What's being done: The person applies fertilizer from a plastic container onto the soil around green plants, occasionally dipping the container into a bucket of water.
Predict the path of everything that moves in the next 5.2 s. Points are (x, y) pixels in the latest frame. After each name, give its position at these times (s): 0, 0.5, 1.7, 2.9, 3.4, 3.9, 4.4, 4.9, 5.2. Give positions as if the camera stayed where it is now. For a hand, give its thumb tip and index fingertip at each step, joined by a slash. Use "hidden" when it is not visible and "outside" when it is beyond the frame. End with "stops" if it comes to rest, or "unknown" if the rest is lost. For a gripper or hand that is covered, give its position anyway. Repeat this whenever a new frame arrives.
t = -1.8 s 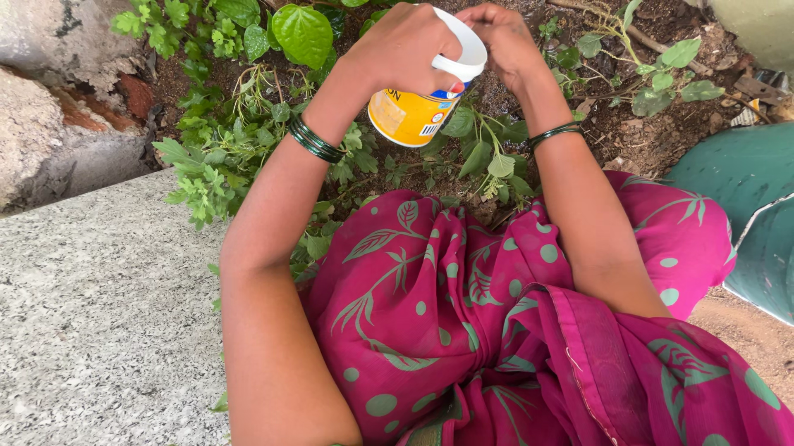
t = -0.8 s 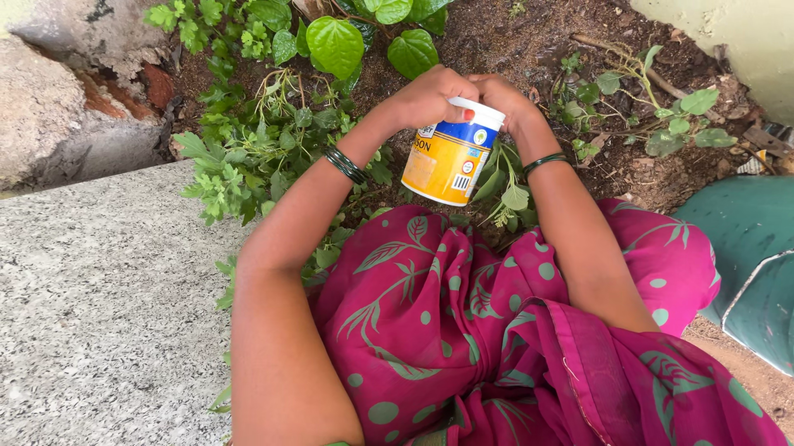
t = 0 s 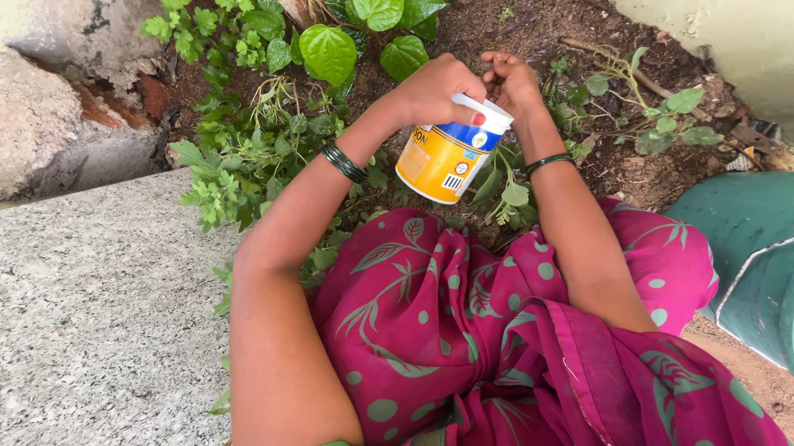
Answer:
white plastic tub with yellow and blue label: (452, 147) (489, 133) (607, 24) (583, 17) (589, 20) (604, 57) (601, 107) outside outside
left hand: (476, 125)/(472, 111) (533, 109)/(529, 96) outside outside outside/(564, 10) (539, 52)/(559, 65) (573, 95)/(596, 100) (792, 79)/outside outside
right hand: (498, 55)/(484, 58) (511, 63)/(504, 65) (613, 3)/(577, 1) (620, 3)/outside (660, 7)/outside (651, 24)/(629, 20) (652, 2)/(642, 26) outside outside

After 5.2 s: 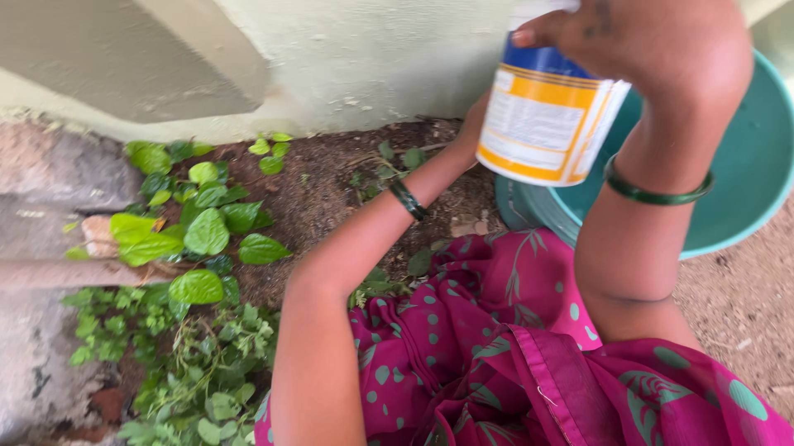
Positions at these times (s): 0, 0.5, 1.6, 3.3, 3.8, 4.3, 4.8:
white plastic tub with yellow and blue label: (555, 99) (625, 139) (576, 205) hidden hidden (287, 177) (283, 211)
teal plastic bucket: (658, 155) (674, 135) (623, 156) (557, 161) stops
left hand: (522, 103)/(522, 88) (534, 121)/(544, 68) (486, 154)/(501, 92) (515, 285)/(525, 250) (455, 270)/(455, 264) (273, 180)/(235, 159) (297, 233)/(287, 216)
right hand: (550, 40)/(541, 18) (585, 112)/(585, 87) (543, 225)/(543, 215) unknown

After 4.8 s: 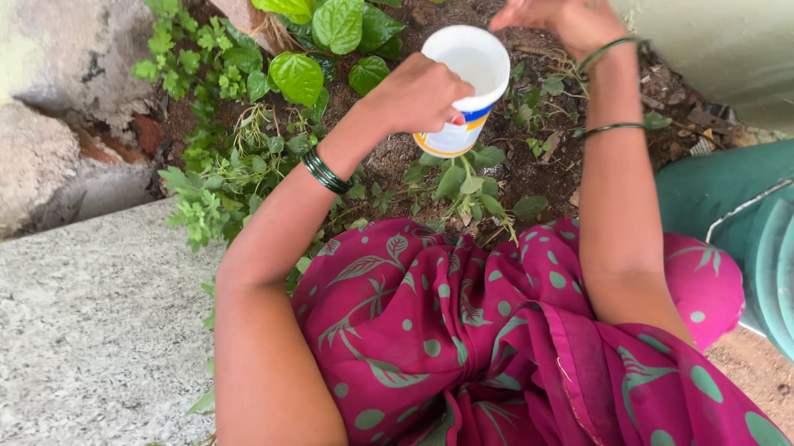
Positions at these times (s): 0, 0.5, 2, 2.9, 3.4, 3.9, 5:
white plastic tub with yellow and blue label: (460, 92) (445, 128) (487, 87) (418, 139) (392, 152) (396, 160) (368, 154)
left hand: (458, 126)/(459, 101) (457, 144)/(456, 130) (497, 109)/(493, 91) (425, 168)/(414, 151) (406, 178)/(398, 160) (412, 179)/(411, 164) (385, 171)/(371, 157)
right hand: (511, 15)/(502, 26) (483, 53)/(484, 66) (536, 26)/(536, 23) (442, 62)/(432, 75) (410, 94)/(402, 105) (422, 123)/(411, 127) (386, 100)/(374, 102)

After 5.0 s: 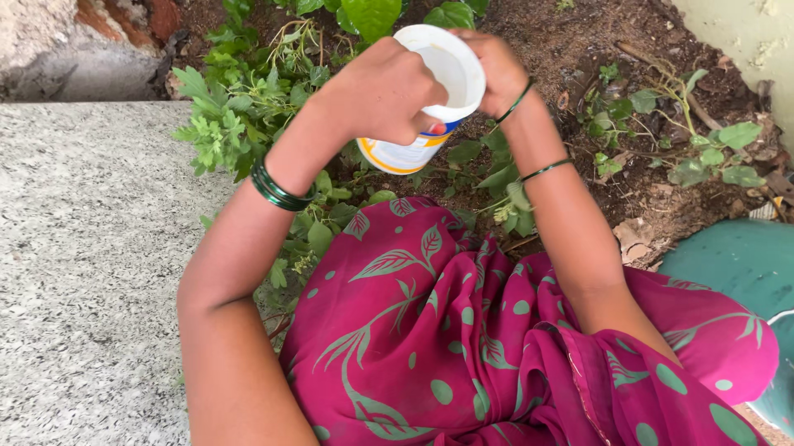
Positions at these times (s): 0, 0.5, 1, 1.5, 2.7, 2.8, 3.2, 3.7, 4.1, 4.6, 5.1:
white plastic tub with yellow and blue label: (419, 102) (381, 144) (405, 123) (447, 79) (512, 68) (501, 65) (471, 76) (444, 113) (409, 158) (419, 197) (437, 194)
left hand: (434, 130)/(422, 108) (392, 163)/(395, 149) (405, 168)/(399, 146) (443, 116)/(429, 92) (449, 337)/(442, 325) (448, 350)/(441, 339) (440, 356)/(432, 346) (394, 134)/(396, 118) (425, 204)/(421, 182) (438, 221)/(429, 205) (460, 193)/(448, 184)
right hand: (451, 38)/(435, 35) (408, 81)/(400, 85) (428, 67)/(416, 66) (483, 101)/(471, 54) (538, 88)/(547, 64) (532, 87)/(539, 65) (516, 96)/(513, 80) (479, 130)/(470, 116) (444, 157)/(427, 146) (396, 136)/(394, 147) (401, 137)/(390, 146)

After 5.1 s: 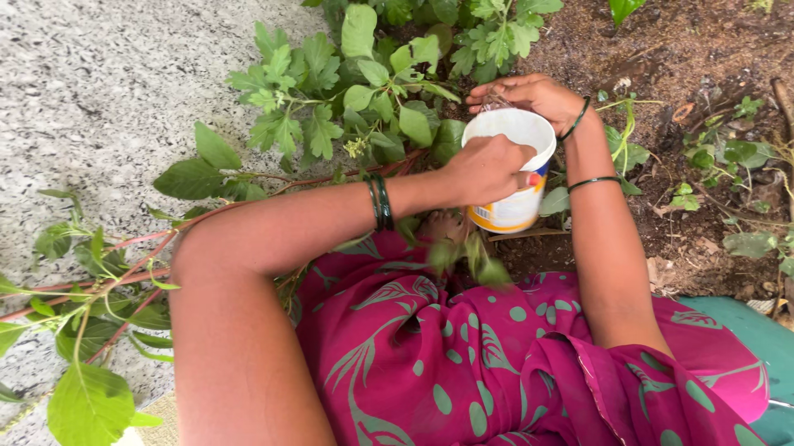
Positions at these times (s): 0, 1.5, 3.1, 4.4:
white plastic tub with yellow and blue label: (507, 170) (523, 185) (588, 100) (582, 96)
left hand: (534, 181)/(522, 165) (555, 184)/(539, 170) (516, 48)/(529, 45) (495, 95)/(496, 86)
right hand: (496, 92)/(476, 95) (498, 105)/(478, 112) (584, 151)/(600, 29) (573, 146)/(582, 36)

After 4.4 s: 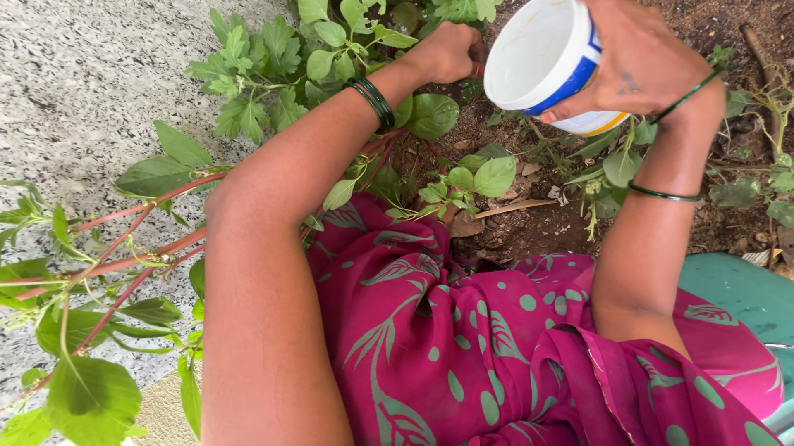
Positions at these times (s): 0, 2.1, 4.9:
white plastic tub with yellow and blue label: (558, 67) (571, 71) (586, 70)
left hand: (476, 69)/(477, 60) (490, 58)/(486, 56) (393, 128)/(406, 138)
right hand: (550, 121)/(557, 1) (556, 126)/(577, 8) (571, 125)/(593, 18)

